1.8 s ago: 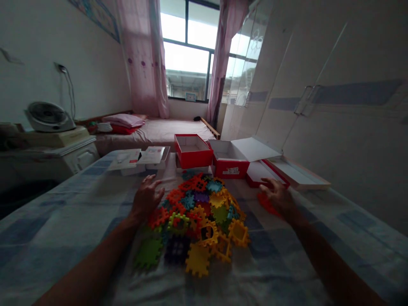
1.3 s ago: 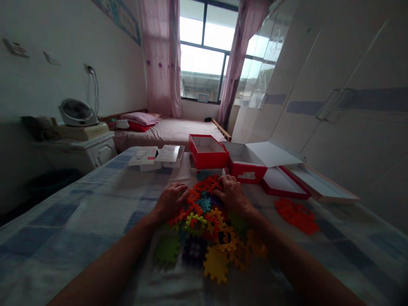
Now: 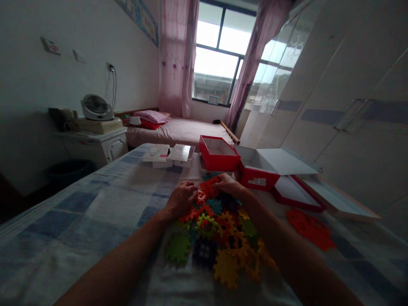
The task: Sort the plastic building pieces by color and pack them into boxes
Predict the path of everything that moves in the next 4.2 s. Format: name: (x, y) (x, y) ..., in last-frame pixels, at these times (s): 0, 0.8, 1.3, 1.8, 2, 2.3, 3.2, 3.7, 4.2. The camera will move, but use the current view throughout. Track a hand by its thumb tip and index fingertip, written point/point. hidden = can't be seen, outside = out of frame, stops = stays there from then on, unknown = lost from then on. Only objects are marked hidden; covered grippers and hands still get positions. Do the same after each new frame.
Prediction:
bunch of red plastic building pieces: (210, 186) (209, 180) (282, 197) hidden hidden hidden hidden hidden hidden
bunch of red plastic building pieces: (200, 198) (200, 198) (200, 198) (200, 198) (200, 198) (200, 198) (197, 195) (207, 187) (188, 210)
left hand: (197, 191)/(199, 191) (197, 188)/(205, 188) (197, 190)/(199, 188) (197, 190)/(199, 189) (196, 189)/(199, 188) (195, 189)/(199, 189) (187, 184)/(191, 181) (186, 184)/(191, 181) (180, 180)/(184, 177)
right hand: (213, 187)/(212, 185) (212, 182)/(209, 177) (282, 197)/(281, 199) (269, 191)/(265, 187) (223, 180)/(220, 175) (207, 184)/(209, 180) (195, 200)/(193, 195) (208, 182)/(206, 185) (191, 204)/(191, 208)

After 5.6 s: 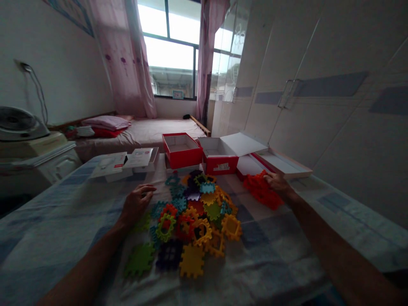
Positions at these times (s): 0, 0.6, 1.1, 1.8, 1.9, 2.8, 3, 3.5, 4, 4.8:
bunch of red plastic building pieces: (170, 212) (170, 212) (170, 212) (170, 216) (168, 218) (190, 200) (185, 202) (261, 184) hidden hidden
right hand: (263, 177)/(261, 179) (261, 184)/(254, 173) (217, 191)/(214, 188) (175, 209)/(171, 209) (169, 212)/(167, 210) (189, 198)/(188, 195) (189, 196)/(188, 195) (264, 180)/(263, 174) (243, 195)/(236, 193) (196, 213)/(191, 208)

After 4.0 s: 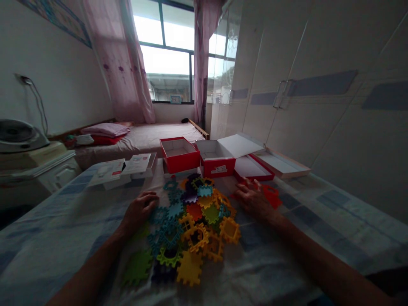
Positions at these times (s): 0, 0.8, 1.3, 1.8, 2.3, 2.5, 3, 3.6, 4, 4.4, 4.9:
red square building piece: (194, 211) (191, 209) (212, 189) (250, 192) hidden hidden hidden hidden hidden hidden hidden
bunch of yellow plastic building pieces: hidden hidden hidden hidden hidden hidden hidden (227, 193) (231, 187) (228, 192) (231, 182)
right hand: (240, 197)/(234, 195) (193, 217)/(188, 213) (217, 187)/(214, 186) (246, 183)/(242, 176) (177, 233)/(174, 213) (184, 224)/(178, 216) (217, 195)/(215, 190) (223, 186)/(219, 187) (231, 190)/(224, 182) (228, 194)/(221, 183) (230, 179)/(227, 182)

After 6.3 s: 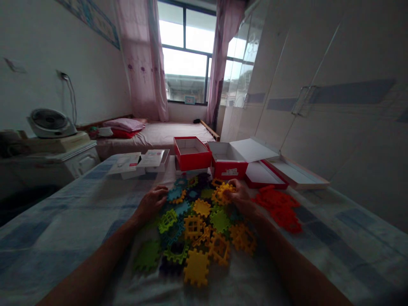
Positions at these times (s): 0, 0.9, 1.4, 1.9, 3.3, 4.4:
bunch of yellow plastic building pieces: (224, 193) (321, 202) (314, 201) stops
bunch of yellow plastic building pieces: (217, 183) (217, 183) (217, 183) (227, 177) (201, 208) (194, 232)
right hand: (224, 191)/(227, 186) (323, 190)/(324, 194) (232, 184)/(226, 176) (226, 181)/(227, 174) (204, 210)/(201, 207) (200, 236)/(198, 225)

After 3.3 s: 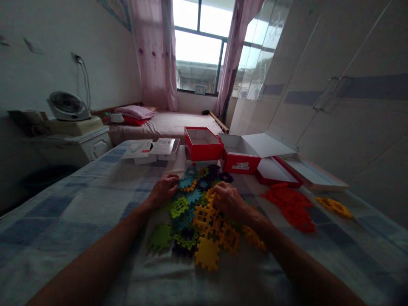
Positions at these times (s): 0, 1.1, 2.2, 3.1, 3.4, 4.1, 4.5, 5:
bunch of yellow plastic building pieces: (212, 198) (206, 220) (337, 205) (346, 209) (346, 209) (346, 209) (346, 209) hidden
pair of yellow square building pieces: (254, 238) (254, 238) (254, 238) (265, 234) (276, 236) (259, 235) (331, 220) (332, 204)
right hand: (214, 200)/(211, 197) (210, 224)/(209, 214) (339, 196)/(342, 196) (262, 241)/(264, 232) (276, 233)/(270, 228) (260, 244)/(260, 232) (332, 223)/(328, 218) (333, 213)/(328, 202)

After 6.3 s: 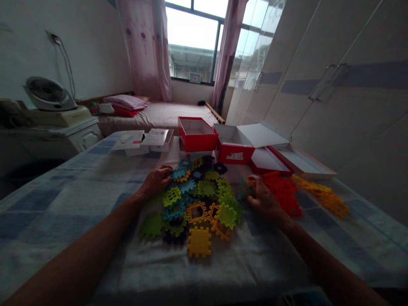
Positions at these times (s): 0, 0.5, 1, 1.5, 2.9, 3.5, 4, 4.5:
stack of yellow plastic building pieces: (247, 188) (245, 228) (228, 225) (220, 224) (205, 237) (202, 254) (353, 196) hidden
green square building piece: (227, 215) (227, 214) (241, 194) stops
right hand: (250, 195)/(249, 180) (240, 212)/(230, 209) (235, 223)/(222, 206) (226, 235)/(219, 209) (212, 235)/(205, 211) (203, 266)/(192, 239) (351, 191)/(360, 183) unknown

